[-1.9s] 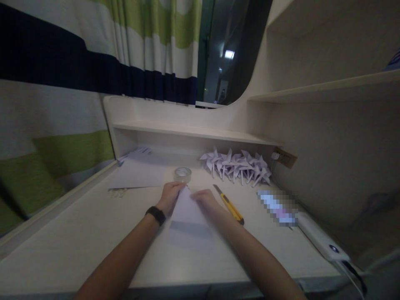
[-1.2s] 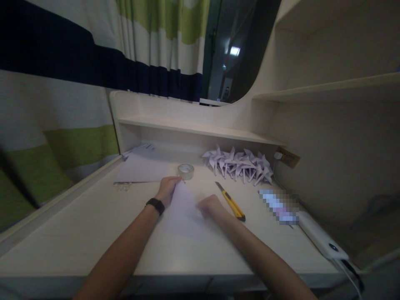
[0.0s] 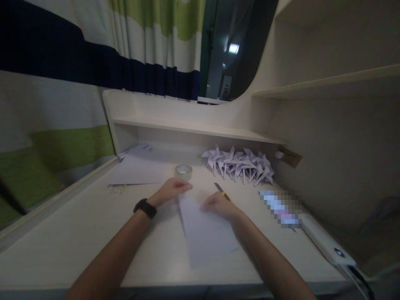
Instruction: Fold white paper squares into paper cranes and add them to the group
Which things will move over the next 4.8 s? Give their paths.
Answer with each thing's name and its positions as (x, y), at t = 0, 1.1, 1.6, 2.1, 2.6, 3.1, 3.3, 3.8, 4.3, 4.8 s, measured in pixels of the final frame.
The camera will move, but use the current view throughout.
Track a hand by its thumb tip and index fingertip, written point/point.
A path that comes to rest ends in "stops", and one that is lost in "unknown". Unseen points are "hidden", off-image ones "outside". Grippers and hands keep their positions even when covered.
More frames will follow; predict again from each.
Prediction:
white paper sheet: (205, 229) (215, 235) (212, 237) (208, 235) (180, 217) (195, 219) (201, 220) (202, 234) (197, 184) (200, 190)
left hand: (192, 189)/(191, 190) (175, 200)/(176, 198) (198, 204)/(199, 207) (195, 202)/(192, 205) (169, 193)/(165, 196) (176, 197)/(171, 201) (169, 201)/(165, 205) (188, 205)/(183, 209) (189, 182)/(185, 188) (188, 185)/(187, 186)
right hand: (201, 211)/(203, 213) (206, 210)/(206, 212) (205, 210)/(204, 210) (203, 209)/(203, 212) (212, 203)/(210, 206) (204, 205)/(205, 206) (208, 204)/(209, 204) (207, 212)/(208, 212) (220, 181)/(217, 179) (208, 192)/(206, 193)

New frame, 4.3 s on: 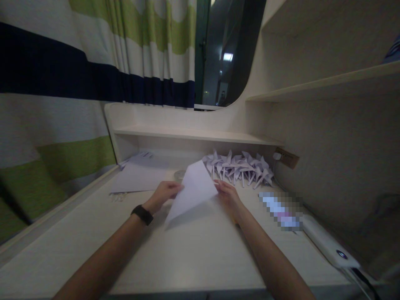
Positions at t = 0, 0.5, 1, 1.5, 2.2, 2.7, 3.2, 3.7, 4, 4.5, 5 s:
white paper sheet: (195, 188) (198, 195) (199, 202) (201, 211) (195, 200) (186, 203) (187, 207) (187, 208) (188, 209) stops
left hand: (186, 187)/(183, 193) (186, 190)/(185, 191) (185, 198)/(184, 200) (185, 199)/(186, 200) (189, 194)/(193, 197) (187, 196)/(187, 201) (188, 198)/(188, 205) (188, 199)/(188, 205) (189, 200)/(188, 206) (189, 203)/(190, 206) (191, 204)/(191, 207)
right hand: (217, 184)/(215, 183) (205, 196)/(204, 197) (205, 198)/(204, 198) (204, 204)/(202, 199) (207, 201)/(201, 191) (200, 198)/(194, 197) (197, 210)/(194, 208) (196, 213)/(193, 209) (195, 216)/(192, 210) stops

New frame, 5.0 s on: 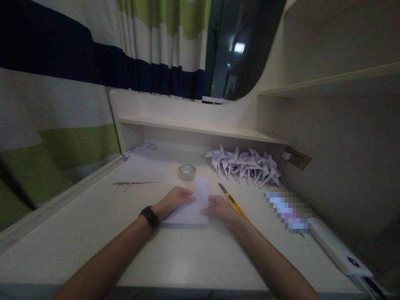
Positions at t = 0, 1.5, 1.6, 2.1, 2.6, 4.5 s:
white paper sheet: (194, 208) (206, 196) (205, 196) (202, 196) (204, 199) (195, 213)
left hand: (197, 200)/(197, 203) (196, 195)/(201, 193) (194, 196)/(201, 193) (193, 195)/(200, 194) (200, 202)/(199, 206) (198, 191)/(192, 202)
right hand: (201, 215)/(198, 206) (208, 195)/(206, 190) (210, 196)/(207, 188) (210, 198)/(209, 192) (211, 193)/(210, 192) (205, 195)/(204, 206)

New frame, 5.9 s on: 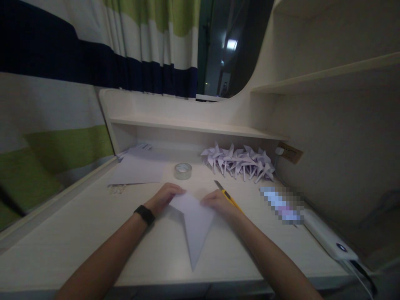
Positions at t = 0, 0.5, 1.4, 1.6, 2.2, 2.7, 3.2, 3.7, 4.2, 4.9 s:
white paper sheet: (195, 218) (199, 215) (205, 208) (210, 206) (212, 203) (203, 206) (201, 215) (208, 226) (197, 215) (205, 207)
right hand: (201, 205)/(202, 207) (210, 195)/(208, 197) (207, 190)/(208, 194) (211, 189)/(212, 192) (215, 186)/(216, 189) (208, 191)/(208, 192) (217, 199)/(215, 199) (200, 211)/(202, 214) (214, 201)/(212, 203) (208, 189)/(212, 195)

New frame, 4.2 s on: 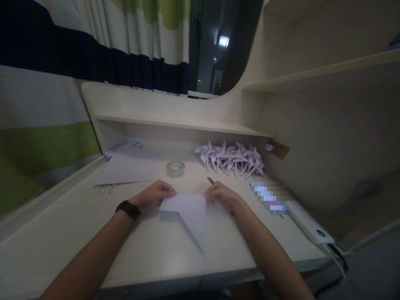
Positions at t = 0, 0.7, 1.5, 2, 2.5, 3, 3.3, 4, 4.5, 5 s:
white paper sheet: (190, 212) (198, 203) (188, 191) (187, 194) (189, 200) (193, 202) (190, 202) (192, 203) stops
yellow utility knife: (211, 181) (211, 181) (211, 181) (211, 181) (211, 181) (211, 181) (211, 181) (220, 193) (213, 194) (212, 205)
left hand: (177, 194)/(169, 201) (180, 194)/(176, 203) (167, 172)/(180, 192) (176, 192)/(178, 189) (182, 190)/(181, 188) (186, 200)/(189, 185) (184, 193)/(187, 192) (185, 193)/(186, 193) stops
right hand: (207, 197)/(205, 199) (201, 186)/(205, 191) (202, 187)/(198, 182) (199, 187)/(200, 178) (198, 193)/(203, 177) (200, 189)/(204, 177) (200, 188)/(201, 179) (222, 196)/(226, 191) (216, 197)/(216, 194) (218, 208)/(212, 201)

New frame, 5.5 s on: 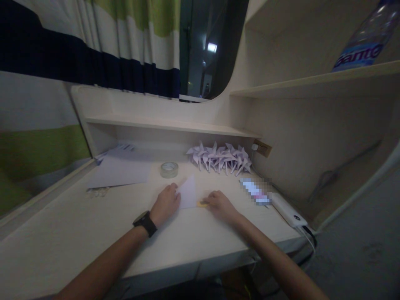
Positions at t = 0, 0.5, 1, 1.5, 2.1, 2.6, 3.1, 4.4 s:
left hand: (179, 194)/(180, 191) (190, 207)/(194, 198) (189, 207)/(193, 198) (188, 207)/(193, 198) (190, 207)/(195, 199) (190, 208)/(197, 200) (190, 208)/(196, 200) (182, 207)/(188, 198)
right hand: (208, 207)/(202, 201) (206, 207)/(201, 201) (199, 207)/(197, 204) (200, 207)/(196, 204) (198, 208)/(197, 206) (199, 210)/(198, 208) stops

